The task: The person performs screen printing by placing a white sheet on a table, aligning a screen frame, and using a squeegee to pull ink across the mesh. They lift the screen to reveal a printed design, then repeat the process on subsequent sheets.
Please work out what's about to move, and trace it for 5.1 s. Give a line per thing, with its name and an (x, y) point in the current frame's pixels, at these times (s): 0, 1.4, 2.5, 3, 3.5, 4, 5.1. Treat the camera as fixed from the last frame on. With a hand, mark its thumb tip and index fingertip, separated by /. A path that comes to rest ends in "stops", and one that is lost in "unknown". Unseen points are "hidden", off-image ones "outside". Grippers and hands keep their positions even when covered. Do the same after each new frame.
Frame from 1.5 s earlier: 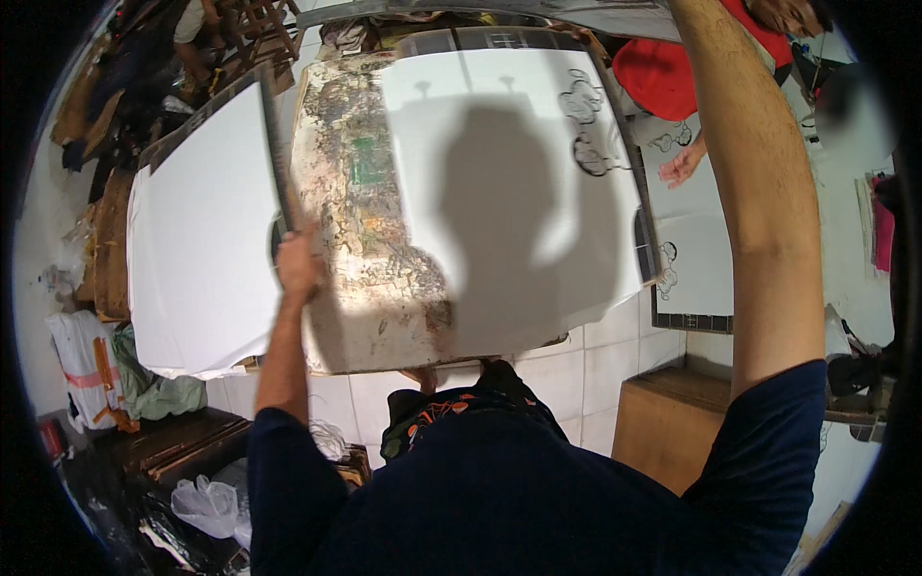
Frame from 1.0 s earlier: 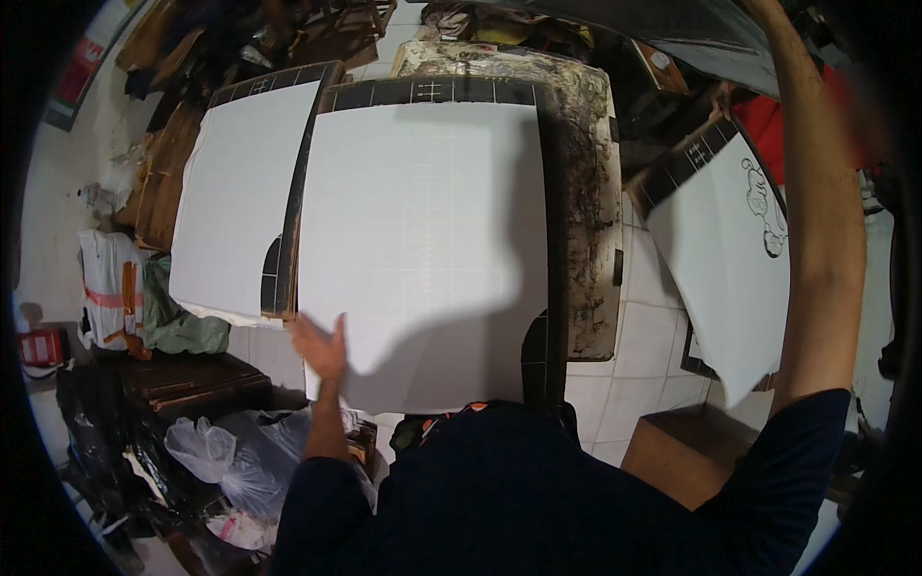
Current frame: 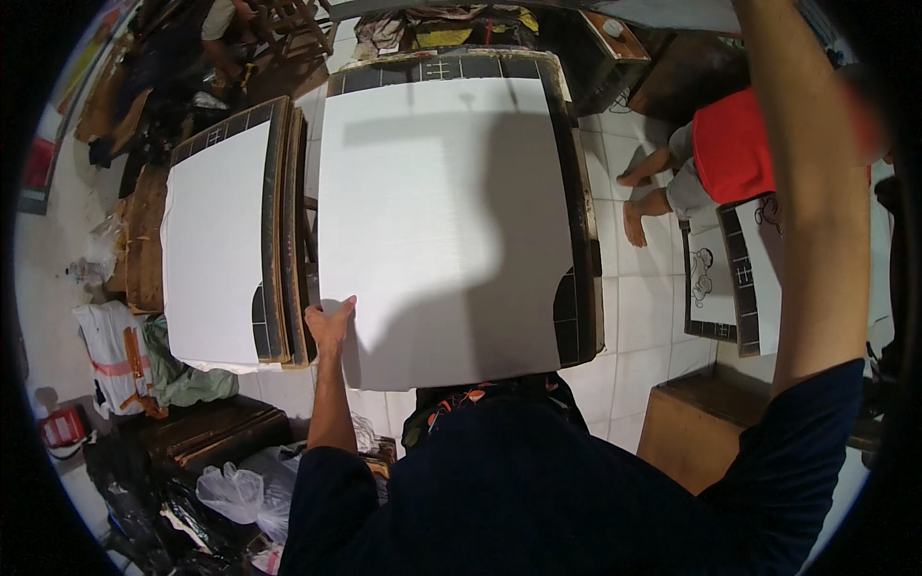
wooden screen printing frame: (648, 12) (549, 169) (555, 171) (563, 174) (554, 169) (557, 166) hidden
dark wooden squeegee: hidden (524, 132) (543, 251) (546, 220) (527, 116) (547, 236) hidden
left hand: (351, 299)/(317, 306) (486, 305)/(443, 255) (482, 293)/(446, 247) (479, 281)/(442, 242) (476, 291)/(443, 249) (474, 285)/(444, 242) (292, 334)/(276, 317)
right hand: outside (523, 141)/(520, 124) (545, 259)/(537, 233) (550, 229)/(541, 208) (525, 124)/(520, 102) (553, 253)/(544, 230) unknown

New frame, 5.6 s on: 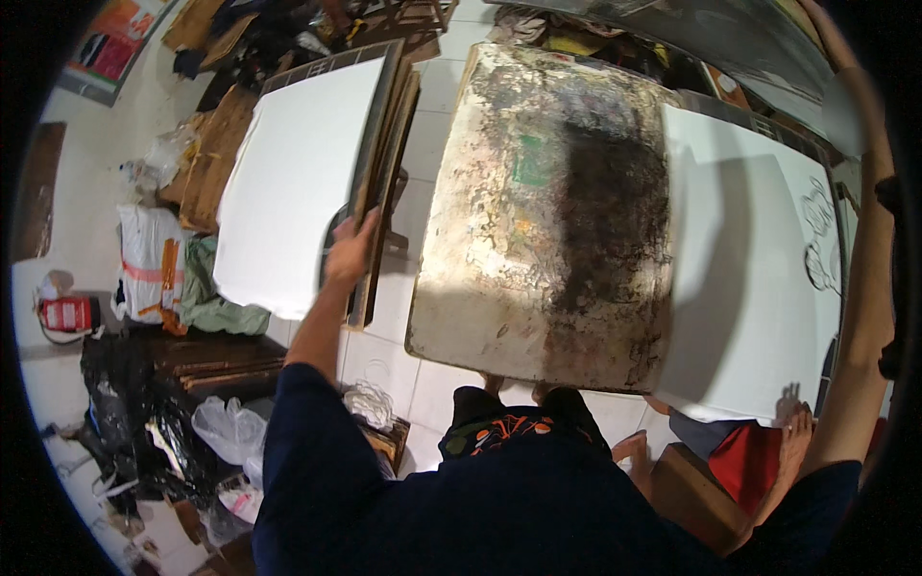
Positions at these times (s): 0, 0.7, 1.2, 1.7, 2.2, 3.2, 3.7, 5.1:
wooden screen printing frame: hidden (755, 61) (761, 59) (766, 58) (717, 180) (654, 210) stops
dark wooden squeegee: hidden hidden hidden hidden (706, 215) (639, 143) (638, 139) (636, 263)
board with white sheet: (303, 187) (499, 251) (543, 240) (547, 230) stops
left hand: (358, 249)/(373, 210) (391, 318)/(348, 313) (430, 301)/(388, 295) (432, 286)/(391, 283) (568, 191)/(597, 190) (553, 321)/(533, 264) (553, 322)/(532, 264) (553, 294)/(532, 244)

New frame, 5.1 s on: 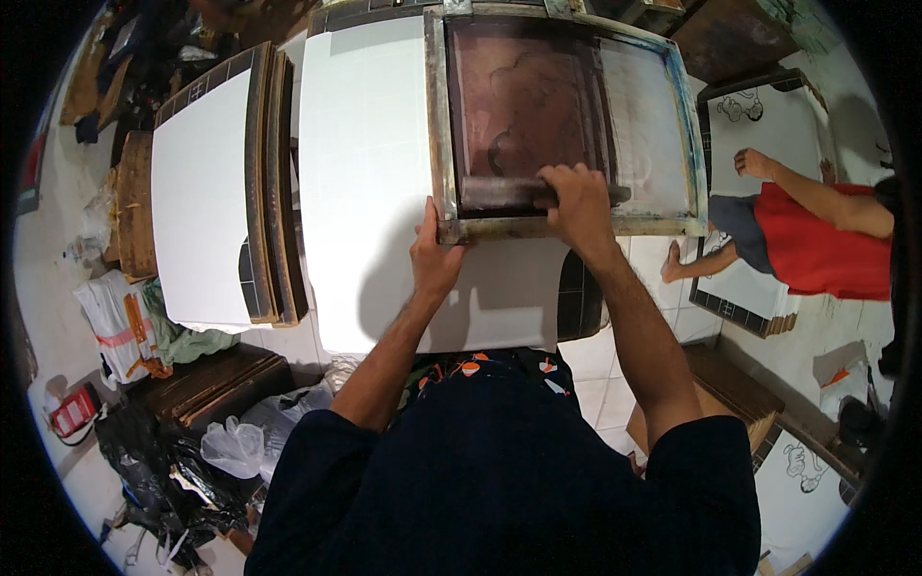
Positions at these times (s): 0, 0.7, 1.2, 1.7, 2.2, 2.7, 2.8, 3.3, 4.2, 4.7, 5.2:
wooden screen printing frame: (562, 122) (559, 120) (594, 74) outside outside outside outside outside outside (588, 116) (564, 121)
dark wooden squeegee: (545, 192) (534, 80) (570, 147) (607, 22) outside hidden hidden hidden hidden (558, 191) (546, 197)
board with white sheet: (205, 194) (205, 194) (205, 194) (211, 202) (210, 202) (363, 217) (380, 208) (449, 181) (454, 171) (443, 170) (443, 170)
left hand: (462, 243)/(425, 197) (455, 253)/(423, 205) (480, 190)/(389, 107) (280, 279)/(264, 267) (277, 267)/(276, 220) (453, 288)/(442, 263) (374, 291)/(346, 277) (339, 271)/(307, 271) (338, 257)/(303, 259) (410, 192)/(457, 187) (477, 255)/(436, 203)
right hand: (551, 202)/(542, 176) (536, 93)/(534, 70) (572, 153)/(623, 120) unknown

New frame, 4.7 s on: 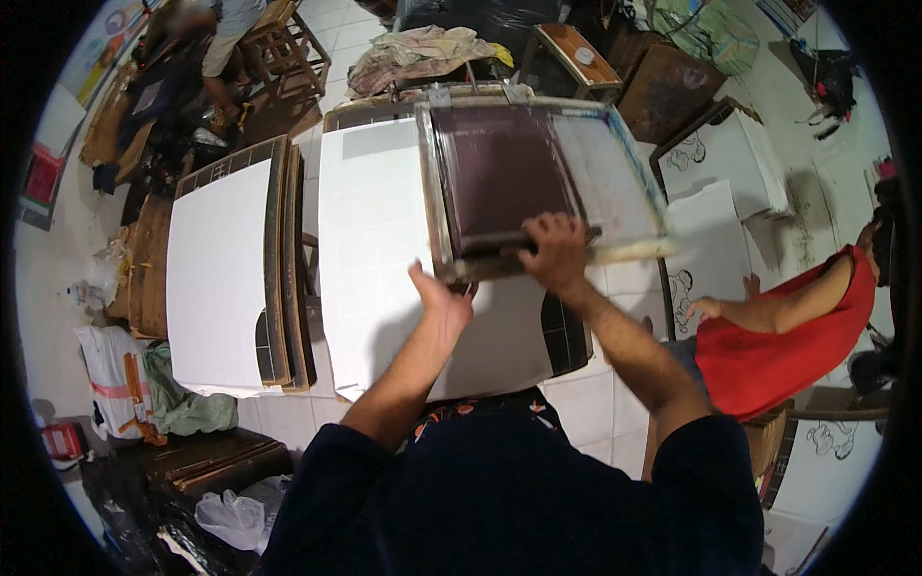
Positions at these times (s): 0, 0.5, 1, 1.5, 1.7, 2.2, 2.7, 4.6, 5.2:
wooden screen printing frame: (540, 180) (527, 194) (523, 193) (524, 196) (525, 199) (530, 195) (525, 196) hidden (540, 39)
dark wooden squeegee: (527, 240) (521, 256) (489, 131) (495, 139) (510, 215) (520, 248) (504, 181) hidden hidden
board with white sheet: (223, 274) (223, 274) (223, 274) (223, 274) (223, 274) (223, 274) (223, 274) (224, 274) (392, 280)
left hand: (414, 254)/(449, 254) (470, 316)/(433, 270) (470, 329)/(429, 282) (470, 326)/(428, 280) (468, 314)/(429, 273) (464, 298)/(424, 265) (456, 309)/(425, 271) (277, 343)/(268, 310) (488, 325)/(474, 298)
right hand: (510, 248)/(528, 225) (518, 262)/(517, 245) (492, 142)/(487, 129) (496, 151)/(490, 133) (515, 227)/(507, 206) (520, 257)/(515, 238) (503, 189)/(500, 172) unknown

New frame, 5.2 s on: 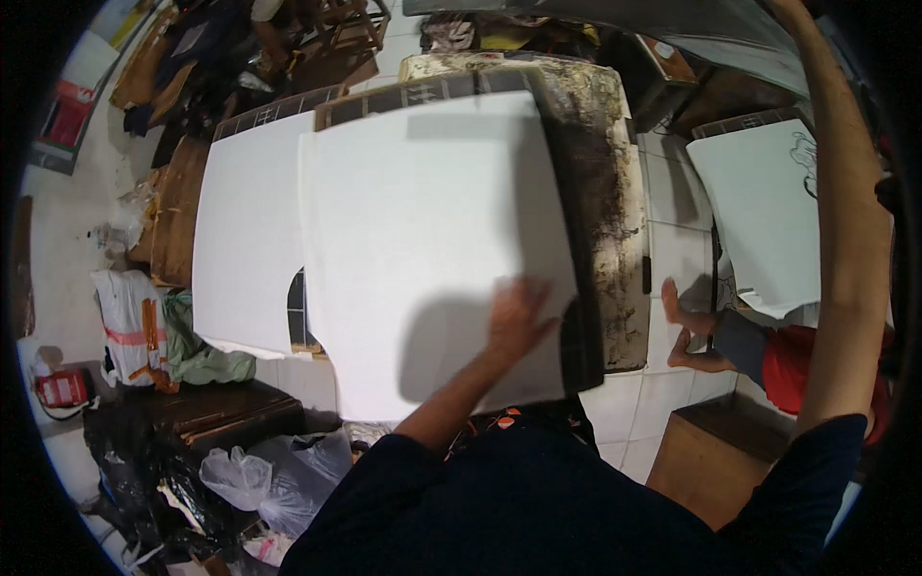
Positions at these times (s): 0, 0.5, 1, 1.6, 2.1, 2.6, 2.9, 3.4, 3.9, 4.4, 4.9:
wooden screen printing frame: (677, 32) (706, 37) (702, 25) (650, 161) (610, 184) (601, 185) (606, 191) (602, 183) (607, 195) (608, 189) (603, 185)
dark wooden squeegee: hidden hidden hidden (636, 218) (593, 184) (570, 150) (593, 233) (592, 114) (610, 223) (594, 235) (574, 105)
board with white sheet: (447, 252) (496, 239) (497, 231) (501, 220) stops
left hand: (547, 317)/(537, 287) (397, 326)/(355, 323) (397, 310)/(355, 313) (495, 217)/(536, 215) (529, 302)/(492, 257) (526, 308)/(493, 259) (519, 305)/(489, 258) unknown

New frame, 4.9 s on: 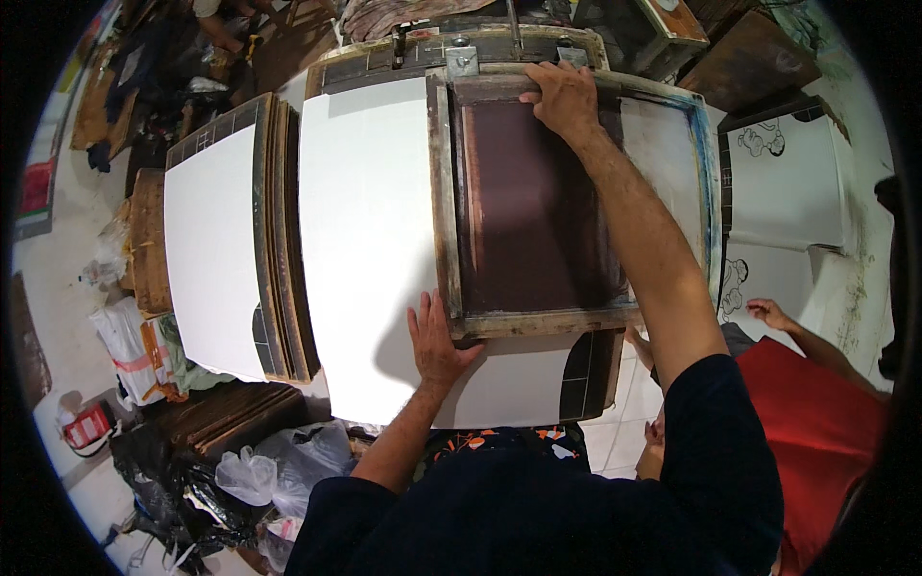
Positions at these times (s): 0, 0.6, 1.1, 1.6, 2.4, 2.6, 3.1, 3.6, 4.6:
wooden screen printing frame: (573, 199) (571, 200) (579, 203) (579, 209) (579, 203) (584, 209) outside outside outside
dark wooden squeegee: (536, 89) (531, 97) (551, 301) (553, 286) (557, 272) (558, 319) hidden hidden hidden
board with white sheet: (216, 248) (216, 248) (216, 248) (216, 248) (216, 248) (216, 248) (216, 248) (222, 260) (461, 253)
left hand: (481, 342)/(437, 298) (481, 343)/(435, 299) (480, 326)/(439, 284) (467, 329)/(431, 283) (473, 333)/(431, 290) (482, 333)/(429, 282) (299, 267)/(277, 249) (285, 335)/(277, 294) (359, 370)/(328, 363)
right hand: (526, 91)/(529, 73) (524, 101)/(526, 86) (549, 320)/(543, 295) (552, 296)/(548, 273) (561, 290)/(556, 265) (557, 336)/(559, 311) unknown

